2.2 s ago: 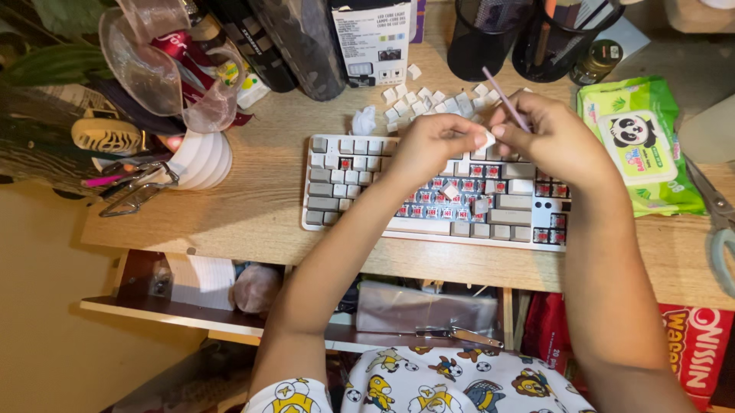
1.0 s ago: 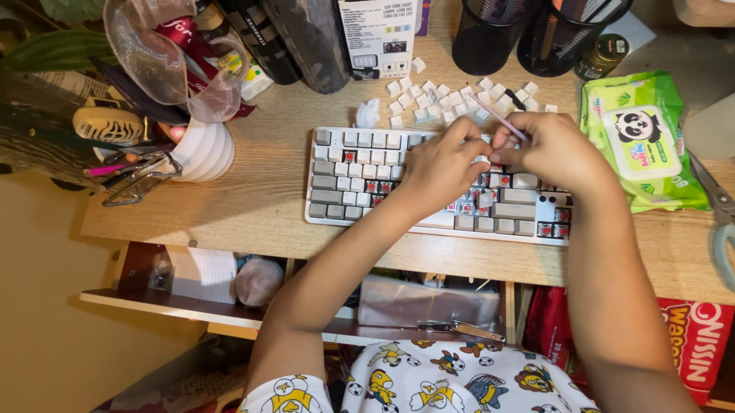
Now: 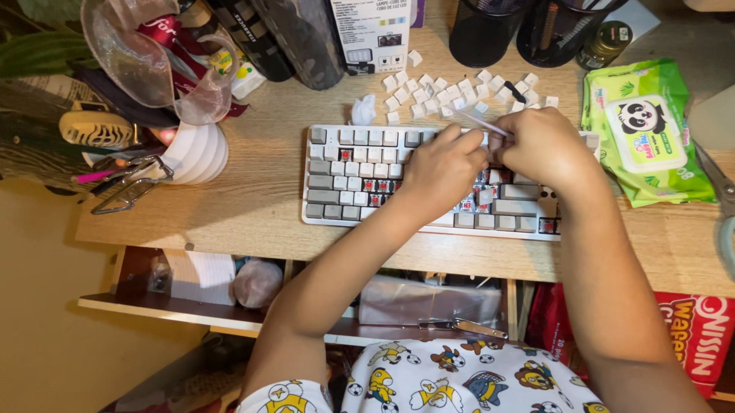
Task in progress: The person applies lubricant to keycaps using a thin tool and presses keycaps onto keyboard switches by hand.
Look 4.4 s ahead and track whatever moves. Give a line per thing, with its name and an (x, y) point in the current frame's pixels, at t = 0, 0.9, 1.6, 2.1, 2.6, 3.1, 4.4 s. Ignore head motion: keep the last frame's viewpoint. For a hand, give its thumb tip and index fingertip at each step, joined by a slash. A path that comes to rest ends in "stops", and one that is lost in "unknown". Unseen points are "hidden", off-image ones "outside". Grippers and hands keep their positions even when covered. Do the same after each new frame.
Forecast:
thin pink brush: (486, 124) (531, 72) (468, 116) (467, 116) (465, 113) (466, 116) (482, 108)
left hand: (480, 166)/(476, 165) (468, 164)/(477, 162) (474, 185)/(472, 171) (474, 187)/(475, 168) (478, 185)/(475, 170) (479, 182)/(475, 170) (482, 182)/(470, 187)
right hand: (504, 154)/(497, 141) (534, 98)/(534, 106) (472, 138)/(483, 142) (473, 136)/(480, 141) (475, 136)/(480, 139) (476, 136)/(481, 142) (486, 128)/(490, 134)

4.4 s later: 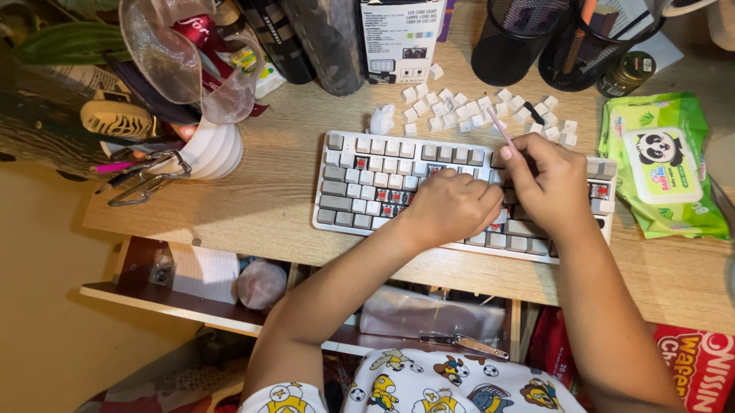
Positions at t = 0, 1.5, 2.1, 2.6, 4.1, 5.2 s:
thin pink brush: (502, 128) (456, 161) (427, 178) (361, 107) (316, 141) (324, 134)
left hand: (497, 200)/(484, 204) (348, 182)/(347, 163) (356, 189)/(335, 162) (333, 175)/(343, 162) (330, 163)/(323, 156) (332, 167)/(329, 166)
right hand: (505, 148)/(508, 154) (460, 175)/(461, 181) (419, 198)/(436, 193) (359, 131)/(373, 140) (323, 156)/(336, 158) (329, 147)/(337, 154)

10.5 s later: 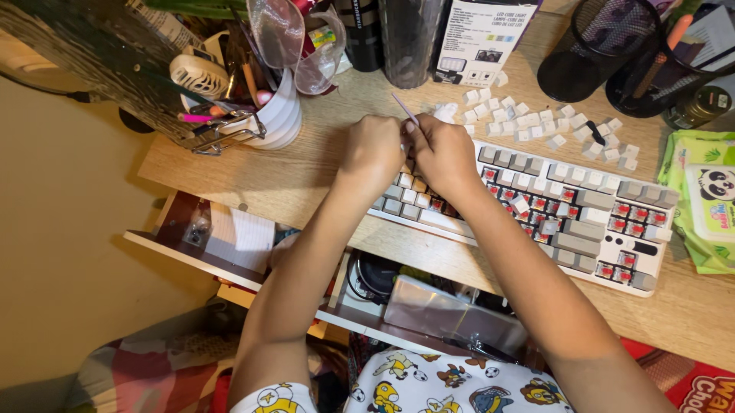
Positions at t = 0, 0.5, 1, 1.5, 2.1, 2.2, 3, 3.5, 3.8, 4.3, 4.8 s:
thin pink brush: (407, 110) (406, 111) (402, 117) (423, 115) (533, 135) (534, 137) (505, 141) (488, 144) (461, 138) (414, 130) (412, 128)
left hand: (400, 141)/(395, 143) (402, 139)/(395, 138) (400, 146)/(387, 147) (418, 137)/(408, 131) (500, 171)/(504, 154) (498, 176)/(502, 163) (488, 173)/(487, 173) (482, 184)/(480, 180) (430, 130)/(433, 127) (410, 150)/(403, 150) (410, 151)/(405, 148)
right hand: (411, 124)/(408, 134) (409, 124)/(409, 136) (407, 132)/(410, 139) (431, 123)/(423, 124) (512, 162)/(514, 150) (513, 163)/(518, 154) (511, 176)/(510, 167) (503, 173)/(503, 165) (468, 158)/(464, 153) (422, 147)/(419, 136) (422, 145)/(428, 144)

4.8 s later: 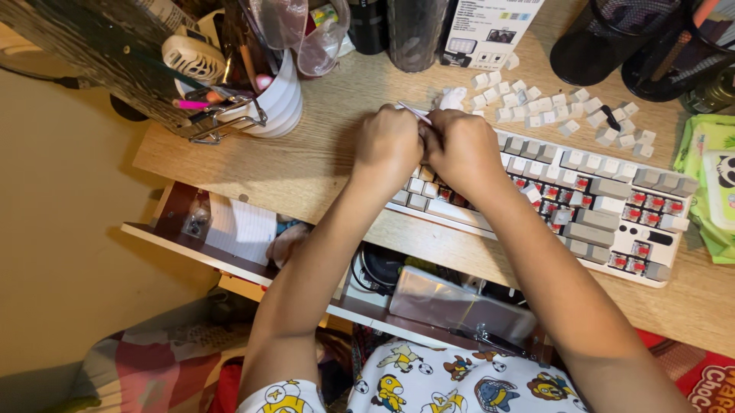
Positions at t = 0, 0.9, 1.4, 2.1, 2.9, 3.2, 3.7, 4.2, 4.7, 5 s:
thin pink brush: (416, 114) (424, 109) (425, 110) (424, 110) (428, 107) (431, 109) (429, 109) (473, 113) (519, 117) (517, 118)
left hand: (413, 139)/(408, 135) (424, 142)/(419, 136) (421, 135)/(419, 134) (425, 132)/(422, 128) (425, 131)/(407, 120) (426, 144)/(402, 131) (422, 134)/(407, 127) (409, 141)/(413, 129) (415, 127)/(415, 127) (412, 131)/(411, 132)
right hand: (426, 132)/(432, 130) (429, 122)/(430, 118) (432, 126)/(434, 124) (426, 122)/(430, 121) (430, 124)/(432, 123) (430, 126)/(428, 130) (426, 121)/(426, 124) (452, 135)/(441, 127) (443, 141)/(447, 142) (444, 136)/(447, 138)

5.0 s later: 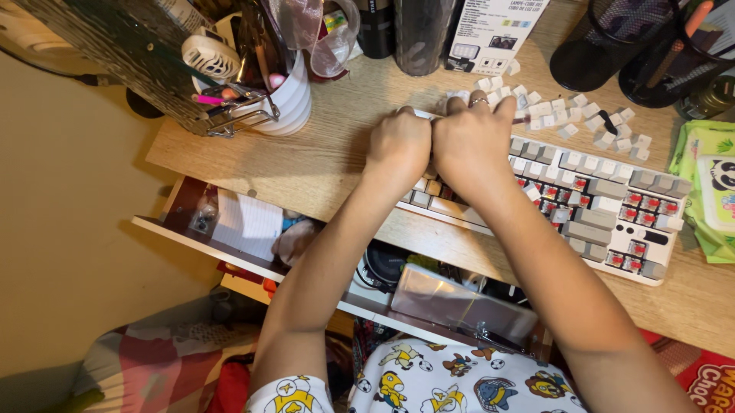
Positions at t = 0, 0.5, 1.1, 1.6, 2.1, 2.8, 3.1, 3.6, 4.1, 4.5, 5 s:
thin pink brush: (519, 120) (519, 121) (518, 128) (517, 130) (512, 132) (551, 133) (559, 137) (522, 128) (454, 117) (450, 119) (438, 121)
white keycap: hidden hidden hidden hidden hidden (515, 162) (523, 161) (486, 141) (432, 142) (436, 146) hidden
left hand: (415, 132)/(414, 133) (416, 134)/(416, 131) (421, 131)/(420, 127) (418, 132)/(414, 125) (420, 134)/(415, 122) (506, 169)/(520, 153) (516, 167)/(526, 149) (484, 152)/(487, 133) (430, 144)/(435, 133) (435, 148)/(434, 139) (428, 140)/(430, 143)
right hand: (447, 138)/(450, 139) (450, 134)/(441, 127) (440, 135)/(437, 124) (444, 137)/(436, 123) (437, 133)/(426, 120) (552, 154)/(541, 137) (546, 156)/(543, 146) (506, 148)/(509, 137) (443, 138)/(451, 123) (447, 142)/(450, 128) (438, 144)/(440, 130)

